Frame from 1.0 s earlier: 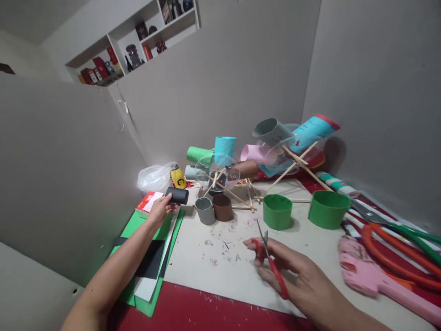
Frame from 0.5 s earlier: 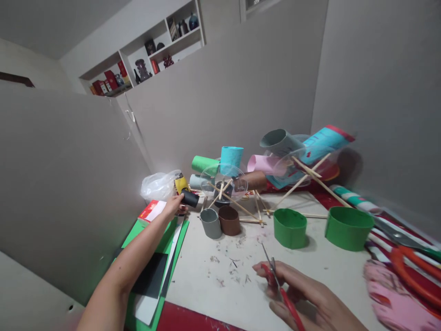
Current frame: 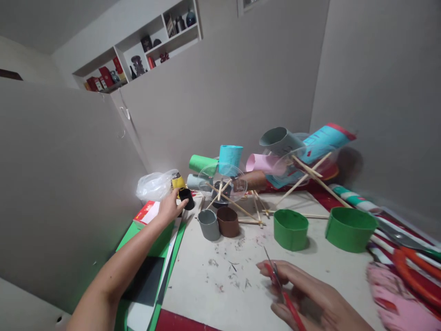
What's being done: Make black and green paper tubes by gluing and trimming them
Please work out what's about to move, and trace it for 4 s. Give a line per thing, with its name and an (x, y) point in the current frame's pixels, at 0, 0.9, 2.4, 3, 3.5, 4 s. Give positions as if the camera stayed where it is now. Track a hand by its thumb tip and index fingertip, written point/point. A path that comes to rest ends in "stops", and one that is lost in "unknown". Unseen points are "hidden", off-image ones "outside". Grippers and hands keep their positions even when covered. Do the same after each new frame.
small red scissors: (279, 287) (275, 309) (313, 300) (294, 287) (285, 287) (297, 274)
brown paper tube: (228, 222) (229, 216) (239, 270) (237, 265) (232, 261) (228, 240)
left hand: (186, 199)/(181, 190) (231, 231)/(233, 231) (237, 293)/(241, 295) (238, 289)/(239, 288) (237, 281)/(235, 276) (223, 262)/(229, 242)
right hand: (273, 299)/(262, 271) (278, 329)/(280, 324) (287, 313)/(290, 308) (277, 300)/(272, 286) (271, 293)/(273, 288) (280, 273)/(278, 263)

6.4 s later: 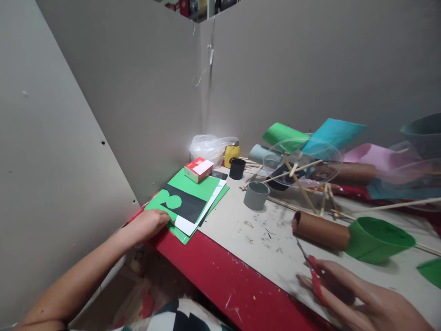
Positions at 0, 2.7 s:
small red scissors: (311, 269) (301, 276)
large green paper sheet: (189, 188) (184, 200)
left hand: (169, 222)/(167, 230) (169, 205)/(162, 191)
right hand: (313, 280)/(303, 266) (301, 285)/(292, 272)

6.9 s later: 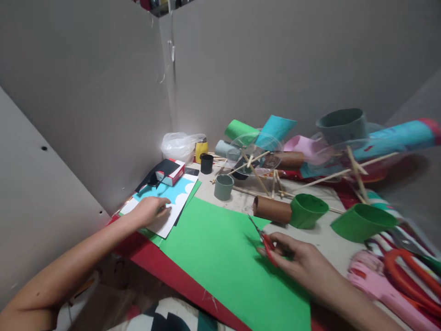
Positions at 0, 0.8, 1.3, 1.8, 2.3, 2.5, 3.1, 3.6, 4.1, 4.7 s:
small red scissors: (265, 241) (286, 238) (328, 228) (318, 221) (254, 234) (249, 240) (267, 230) (268, 228) (275, 226) (277, 227)
brown paper tube: (272, 210) (272, 210) (272, 210) (273, 203) (214, 172) (205, 179) (210, 177) stops
large green paper sheet: (231, 262) (231, 253) (224, 252) (224, 252) (224, 252) (224, 252) (224, 252) (219, 252) (214, 243) (191, 214)
right hand: (260, 247)/(265, 252) (285, 234)/(283, 229) (318, 223)/(323, 222) (337, 226)/(342, 229) (285, 250)/(288, 252) (275, 253)/(285, 264) (279, 239)/(291, 246) (280, 236)/(290, 243) (288, 233)/(295, 238) (429, 260)/(435, 271)

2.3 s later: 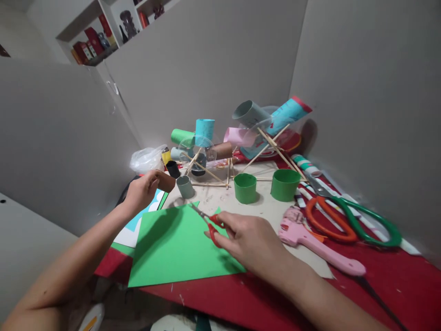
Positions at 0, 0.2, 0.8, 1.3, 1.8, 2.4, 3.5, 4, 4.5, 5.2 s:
small red scissors: (210, 223) (211, 230) (228, 217) (227, 215) (233, 211) (228, 209) stops
large green paper sheet: (176, 248) (176, 248) (176, 248) (179, 248) (177, 242) (161, 224) stops
green paper tube: (245, 188) (245, 188) (245, 188) (245, 188) (245, 188) (245, 188) (193, 206) (200, 213) (209, 214) (193, 221)
pink glue gun: (310, 242) (310, 242) (310, 242) (310, 242) (310, 242) (310, 242) hidden (237, 202) (230, 198) (214, 220)
left hand: (158, 183)/(161, 177) (162, 184)/(166, 180) (163, 210)/(164, 206) (164, 217)/(164, 214) (161, 212)/(160, 215) (208, 201)/(214, 191) (183, 206)/(187, 211) (191, 228)/(198, 234) (194, 224)/(197, 227) (184, 215)/(191, 221)
right hand: (212, 229)/(217, 230) (216, 234)/(223, 241) (229, 222)/(238, 225) (230, 219)/(238, 223) (235, 215)/(242, 217) (297, 205)/(308, 212) unknown

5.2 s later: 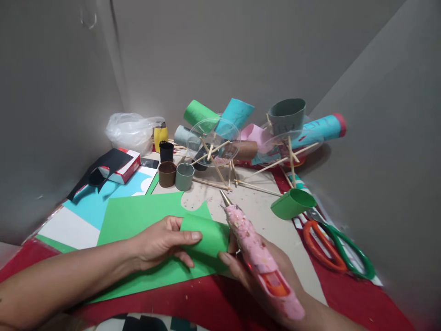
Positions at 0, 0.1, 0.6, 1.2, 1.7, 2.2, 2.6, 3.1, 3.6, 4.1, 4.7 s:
green paper tube: (205, 239) (201, 234) (211, 247) (216, 259) (213, 251) (204, 235) (205, 235) (206, 237) (206, 237) (211, 238) (216, 246)
pink glue gun: (258, 257) (268, 256) (266, 239) (256, 240) (258, 238) (251, 254) (246, 268) (242, 269) (244, 266) (251, 250) (260, 232)
left hand: (203, 235)/(205, 240) (197, 229)/(200, 233) (206, 229)/(208, 233) (218, 310)/(225, 224) (214, 274)/(219, 234) (205, 255)/(210, 218) (204, 251)/(213, 216) (203, 251)/(213, 217) (202, 252)/(213, 218) (201, 249)/(210, 214) (208, 259)/(215, 217)
right hand: (226, 251)/(225, 246) (230, 250)/(228, 240) (233, 241)/(235, 238) (233, 244)/(237, 247) (235, 240)/(238, 243) unknown

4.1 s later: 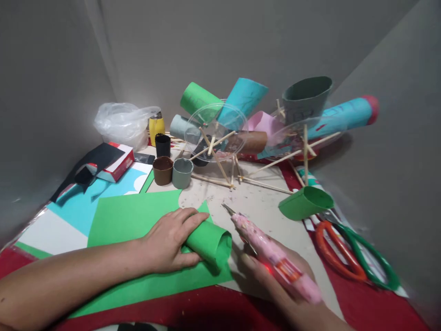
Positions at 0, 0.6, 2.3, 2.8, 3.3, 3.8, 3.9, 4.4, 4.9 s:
green paper tube: (209, 244) (215, 255) (200, 221) stops
pink glue gun: (257, 265) (268, 243) (263, 270) (262, 269) (263, 269) (265, 268) stops
left hand: (198, 258)/(208, 217) (205, 271)/(214, 223) (194, 212)/(200, 216) (196, 212)/(201, 218) stops

